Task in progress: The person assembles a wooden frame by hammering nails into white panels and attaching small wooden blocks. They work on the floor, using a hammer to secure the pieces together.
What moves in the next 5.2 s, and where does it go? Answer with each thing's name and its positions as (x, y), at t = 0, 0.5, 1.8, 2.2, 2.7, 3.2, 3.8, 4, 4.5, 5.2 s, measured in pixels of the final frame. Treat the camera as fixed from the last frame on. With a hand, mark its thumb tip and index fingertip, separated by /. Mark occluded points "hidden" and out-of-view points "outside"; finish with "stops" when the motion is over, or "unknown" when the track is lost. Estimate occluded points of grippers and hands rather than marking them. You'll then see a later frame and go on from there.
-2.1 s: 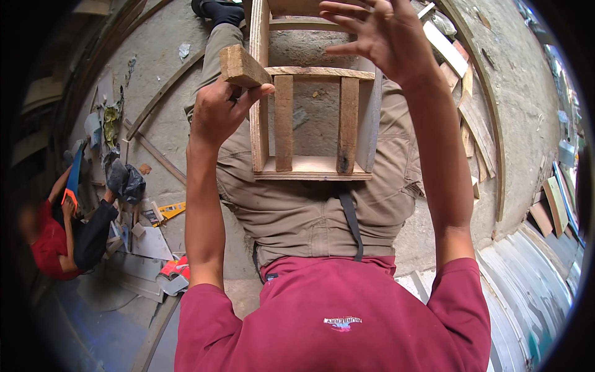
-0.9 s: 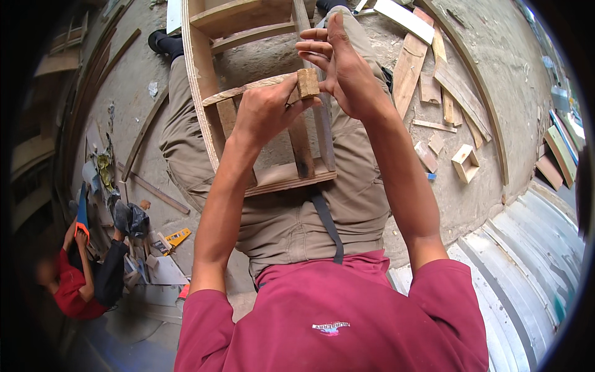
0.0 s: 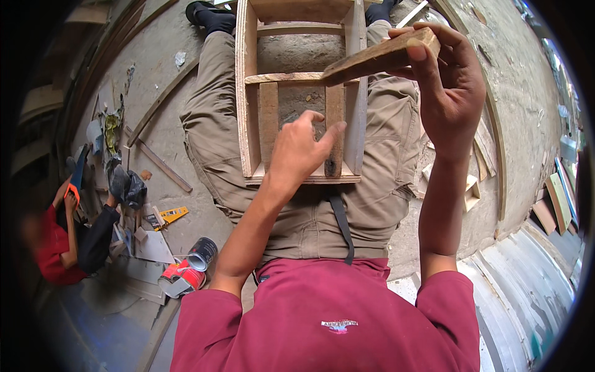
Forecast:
short brown wooden block: (383, 57) (321, 86) (340, 55) (382, 68) (359, 64) (365, 72) (347, 79) (348, 79) (359, 114) (347, 180)
left hand: (342, 126)/(318, 119) (352, 141)/(326, 142) (349, 138)/(325, 139) (352, 106)/(332, 86) (348, 98)/(350, 85) (353, 101)/(355, 79) (355, 105)/(347, 83) (353, 104)/(346, 82) (349, 128)/(356, 100) (337, 173)/(350, 152)
right hand: (410, 49)/(410, 25) (311, 78)/(336, 58) (376, 75)/(364, 37) (369, 68)/(385, 45) (337, 81)/(382, 61) (346, 89)/(379, 70) (412, 33)/(374, 41) (390, 30)/(352, 39) (451, 79)/(385, 61) (418, 146)/(365, 131)

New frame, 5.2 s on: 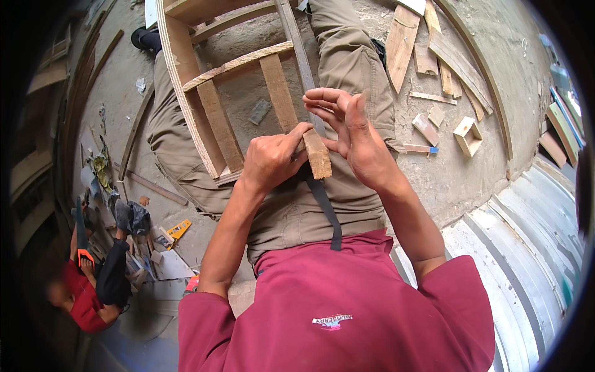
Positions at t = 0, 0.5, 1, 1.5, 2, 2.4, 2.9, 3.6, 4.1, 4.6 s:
short brown wooden block: (316, 153) (310, 155) (324, 150) (400, 71) (325, 173) (325, 172) (341, 174) (325, 169) (340, 173) (435, 60)
left hand: (305, 149)/(309, 124) (304, 151)/(309, 127) (312, 151)/(308, 128) (196, 121)/(207, 109) (292, 99)/(281, 112) (293, 102)/(286, 134) (299, 105)/(283, 145) (299, 104)/(293, 143) (300, 101)/(296, 140) (258, 103)/(268, 105)
right hand: (365, 94)/(311, 97) (351, 92)/(307, 96) (321, 184)/(308, 128) (473, 55)/(435, 39) (305, 208)/(317, 155) (305, 200)/(314, 163) (314, 188)/(322, 154) (309, 178)/(311, 149) (312, 168)/(309, 144) (409, 66)/(418, 67)

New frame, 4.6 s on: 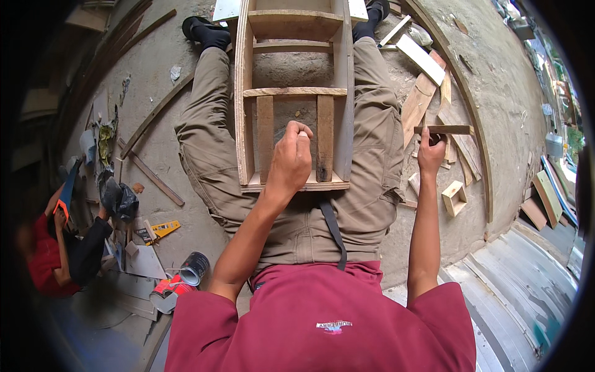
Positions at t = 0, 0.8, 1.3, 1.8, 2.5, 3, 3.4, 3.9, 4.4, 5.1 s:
short brown wooden block: (443, 129) hidden hidden hidden hidden hidden hidden (392, 155) hidden hidden
wooden shelf frame with white panel: (295, 91) (295, 91) (296, 89) (302, 47) (302, 78) (296, 94) (272, 94) (229, 97) (223, 100) (237, 94)
left hand: (302, 131)/(307, 135) (204, 63)/(214, 66) (250, 31)/(253, 36) (242, 52)/(250, 46) (264, 125)/(268, 116) (292, 168)/(295, 160) (309, 119)/(311, 112) (281, 125)/(281, 118) (280, 123)/(284, 114) (286, 124)/(286, 119)
right hand: (421, 130)/(427, 132) (403, 88)/(402, 88) (341, 38)/(349, 40) (366, 33)/(375, 23) (349, 102)/(350, 95) (348, 115)/(349, 108) (349, 123)/(356, 108) (420, 146)/(419, 147) (375, 134)/(382, 128) (388, 142)/(397, 141)

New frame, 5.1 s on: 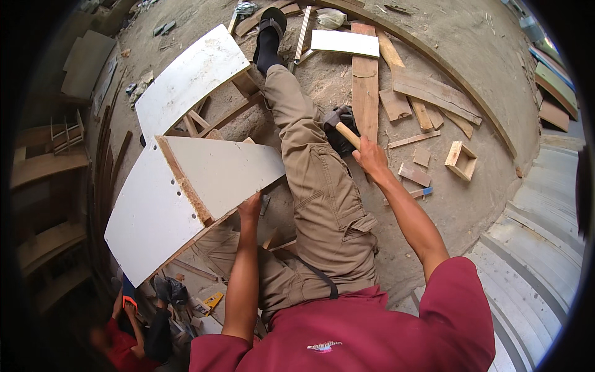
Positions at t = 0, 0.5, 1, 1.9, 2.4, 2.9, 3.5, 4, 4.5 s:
wooden shelf frame with white panel: (205, 186) (220, 168) (235, 151) (244, 160) (251, 165) (248, 167) (248, 163) stops
claw hammer with wooden handle: (348, 134) (396, 172) (327, 221) (286, 194) (286, 196) (287, 195) (290, 196) (290, 193) (294, 191)
left hand: (257, 186)/(255, 181) (267, 173)/(266, 167) (270, 172)/(269, 163) (273, 177)/(271, 170) (278, 179)/(270, 170) (278, 181)/(272, 172) (276, 181)/(274, 175) (275, 178)/(273, 172) (278, 178)/(266, 166)
right hand: (355, 151)/(365, 145) (372, 182)/(371, 189) (313, 233)/(319, 231) (285, 207)/(293, 198) (286, 209)/(295, 202) (287, 207)/(297, 203) (289, 208)/(297, 203) (291, 207)/(297, 201) (295, 208)/(299, 199)

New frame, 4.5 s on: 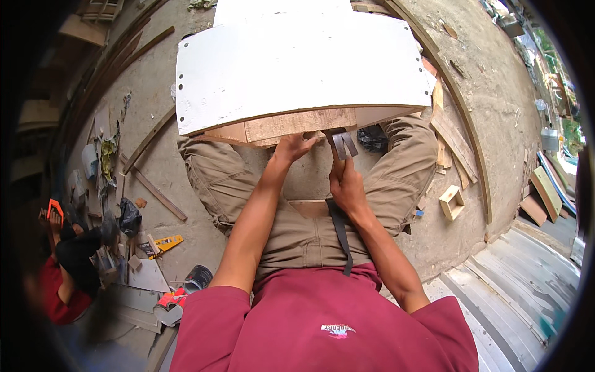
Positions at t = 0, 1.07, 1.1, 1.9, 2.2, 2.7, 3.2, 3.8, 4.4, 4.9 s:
wooden shelf frame with white panel: (299, 110) (304, 110) (305, 110) (306, 104) (309, 102) (307, 100) hidden hidden hidden hidden

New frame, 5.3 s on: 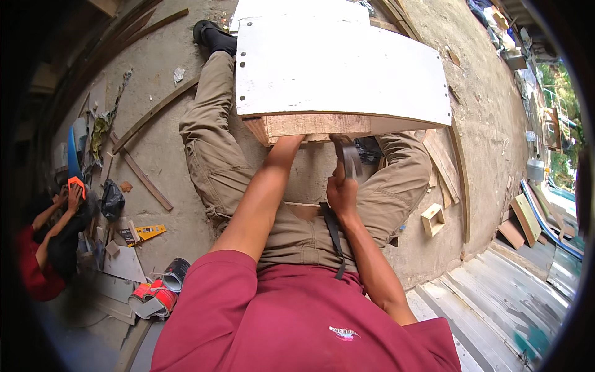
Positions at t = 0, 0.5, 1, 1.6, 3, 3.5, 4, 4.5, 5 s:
wooden shelf frame with white panel: hidden hidden hidden hidden (277, 84) (286, 57) (311, 59) (301, 56) (310, 53)
claw hammer with wooden handle: (343, 165) (342, 161) (346, 157) (335, 153) (400, 205) hidden hidden hidden hidden
right hand: (333, 175)/(335, 165) (333, 174)/(335, 167) (334, 171)/(339, 165) (332, 168)/(336, 163) (393, 210)/(395, 212) (411, 164)/(420, 163) (342, 95)/(351, 82) (329, 117)/(337, 98) (341, 111)/(345, 99)

